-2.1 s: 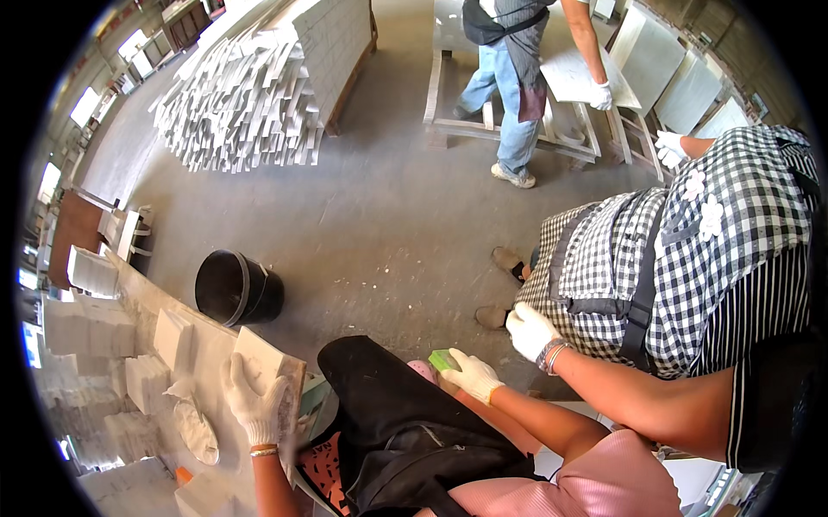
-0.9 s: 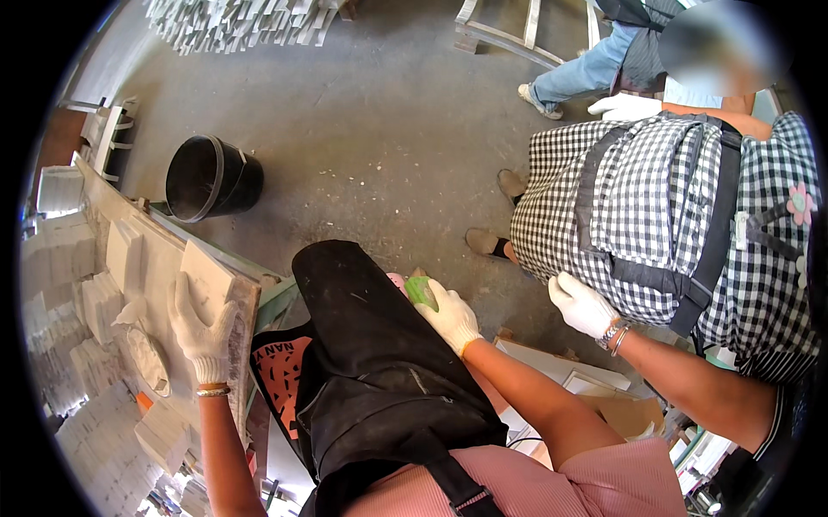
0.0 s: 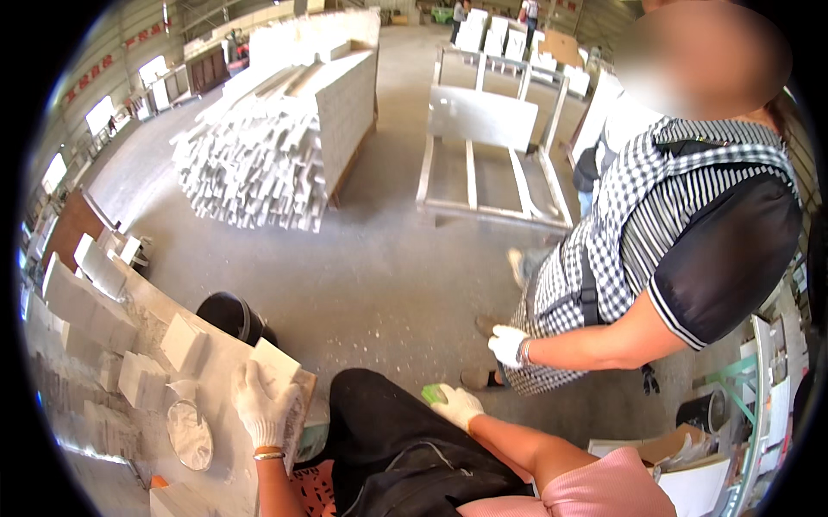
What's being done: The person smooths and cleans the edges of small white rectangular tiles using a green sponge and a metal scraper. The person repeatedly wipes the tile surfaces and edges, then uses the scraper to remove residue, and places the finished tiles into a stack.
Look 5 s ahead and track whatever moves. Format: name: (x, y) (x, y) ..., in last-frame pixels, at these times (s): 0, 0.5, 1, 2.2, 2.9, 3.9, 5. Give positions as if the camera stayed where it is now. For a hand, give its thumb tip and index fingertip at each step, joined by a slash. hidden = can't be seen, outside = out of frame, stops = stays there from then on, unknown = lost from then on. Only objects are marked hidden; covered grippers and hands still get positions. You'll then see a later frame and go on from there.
green sponge block: (433, 394) (439, 391) (437, 385) (444, 394) (439, 406) (439, 399) (273, 406)
small white marble tile: (273, 367) (278, 358) (273, 351) (275, 357) (278, 374) (284, 373) (288, 490)
left hand: (287, 389)/(250, 363) (295, 381)/(256, 355) (292, 375)/(253, 350) (297, 376)/(262, 359) (295, 393)/(260, 371) (304, 394)/(265, 368) (280, 516)/(282, 469)
right hand: (433, 405)/(439, 389) (439, 400)/(448, 385) (434, 396)/(444, 381) (458, 395)/(466, 382) (438, 412)/(448, 396) (435, 404)/(443, 394) (283, 426)/(275, 387)

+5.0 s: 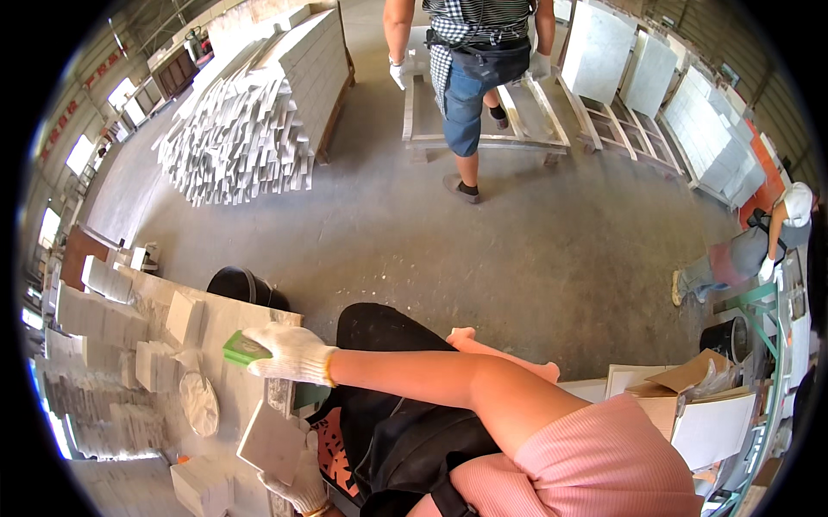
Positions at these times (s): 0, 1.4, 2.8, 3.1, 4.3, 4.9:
small white marble tile: (272, 442) (282, 434) (319, 435) (324, 427) (315, 437) (326, 420)
left hand: (261, 472)/(268, 421) (274, 447)/(271, 418) (334, 459)/(302, 417) (337, 449)/(292, 409) (323, 439)/(323, 415) (301, 422)/(308, 409)
right hand: (256, 369)/(247, 329) (271, 384)/(272, 398) (294, 394)/(303, 415) (302, 388)/(295, 399) (282, 397)/(288, 411) (318, 347)/(313, 370)

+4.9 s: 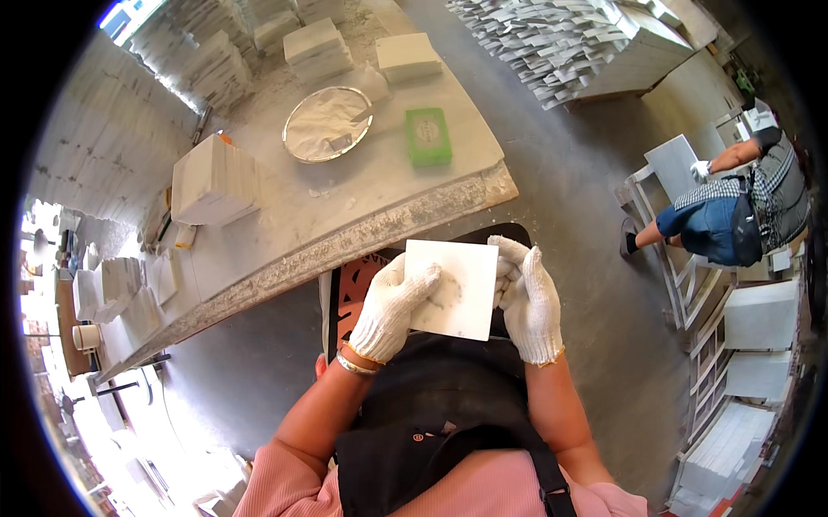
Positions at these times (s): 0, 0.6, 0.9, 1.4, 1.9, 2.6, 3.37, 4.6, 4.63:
small white marble tile: (450, 290) (438, 286) (427, 284) (416, 284) (420, 245) (400, 212) (379, 179) (395, 166) (397, 166)
left hand: (434, 267)/(438, 259) (423, 272)/(428, 261) (412, 270)/(416, 258) (401, 268)/(409, 258) (420, 303)/(414, 229) (385, 231)/(385, 214) (380, 195)/(381, 173) (394, 178)/(394, 161) (397, 180)/(396, 163)
right hand: (537, 248)/(489, 245) (476, 243)/(477, 205) (506, 222)/(487, 208) (441, 276)/(430, 234) (434, 234)/(428, 208) unknown

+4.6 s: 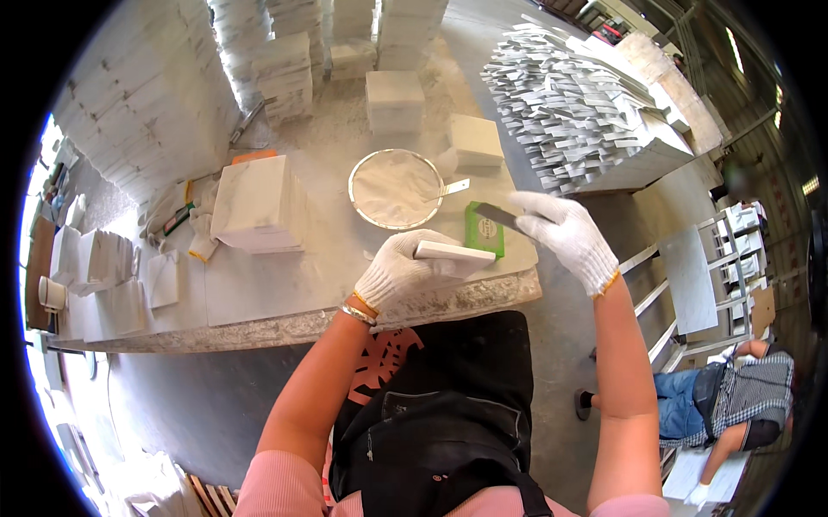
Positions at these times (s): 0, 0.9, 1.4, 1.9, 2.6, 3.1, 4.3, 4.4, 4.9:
flat metal scraper blade: (499, 216) (479, 252) (477, 264) (470, 263) (464, 264) (473, 259) (494, 251) (492, 251) (536, 263)
right hand: (521, 223)/(511, 201) (503, 252)/(489, 238) (499, 259)/(479, 251) (504, 262)/(472, 255) (507, 262)/(468, 249) (501, 263)/(479, 245) (515, 265)/(503, 241) (516, 265)/(504, 242) (545, 294)/(541, 265)

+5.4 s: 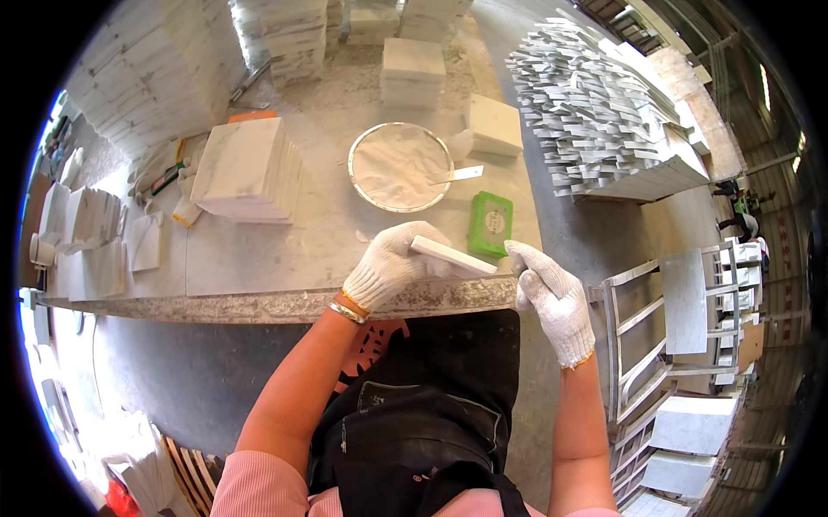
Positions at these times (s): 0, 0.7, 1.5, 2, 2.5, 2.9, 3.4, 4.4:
small white marble tile: (454, 257) (448, 257) (453, 259) (460, 257) (452, 258) (455, 257) (459, 253) (456, 285)
flat metal scraper blade: (510, 253) (473, 258) (483, 258) (500, 259) (489, 256) (495, 262) (514, 260) (534, 305)
left hand: (443, 268)/(443, 250) (443, 265)/(445, 251) (440, 265)/(447, 250) (450, 267)/(445, 249) (444, 265)/(448, 249) (440, 264)/(446, 250) (452, 266)/(447, 246) (453, 261)/(462, 250)
right hand: (519, 276)/(511, 252) (496, 260)/(472, 248) (496, 267)/(486, 247) (509, 270)/(506, 247) (496, 274)/(496, 250) (500, 278)/(499, 254) (515, 282)/(519, 253) (517, 322)/(522, 303)

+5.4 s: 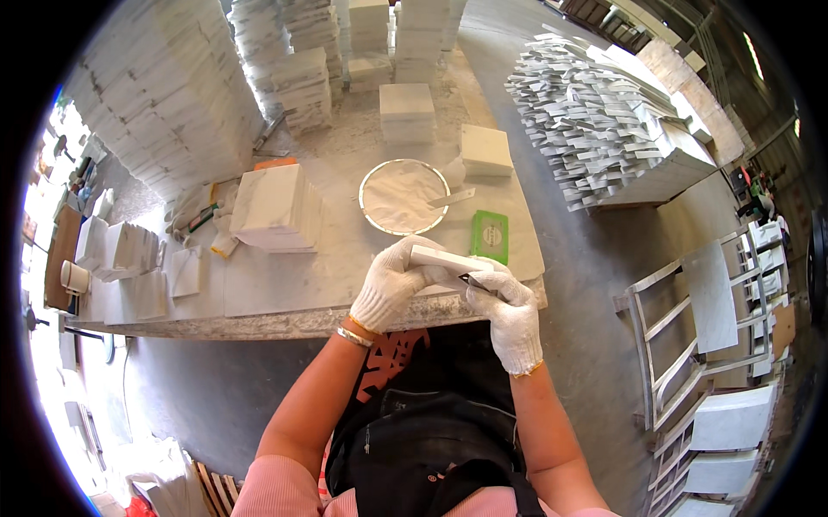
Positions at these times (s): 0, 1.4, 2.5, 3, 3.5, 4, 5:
flat metal scraper blade: (475, 282) (472, 273) (468, 270) (495, 267) (478, 270) (475, 271) (491, 263)
left hand: (444, 275)/(442, 254) (448, 280)/(447, 261) (449, 275)/(449, 258) (451, 282)/(445, 259) (456, 283)/(451, 261) stops
right hand: (472, 297)/(469, 277) (490, 279)/(476, 264) (486, 288)/(481, 258) (511, 283)/(503, 264) (500, 275)/(485, 262) (497, 274)/(481, 262) (506, 277)/(499, 260)

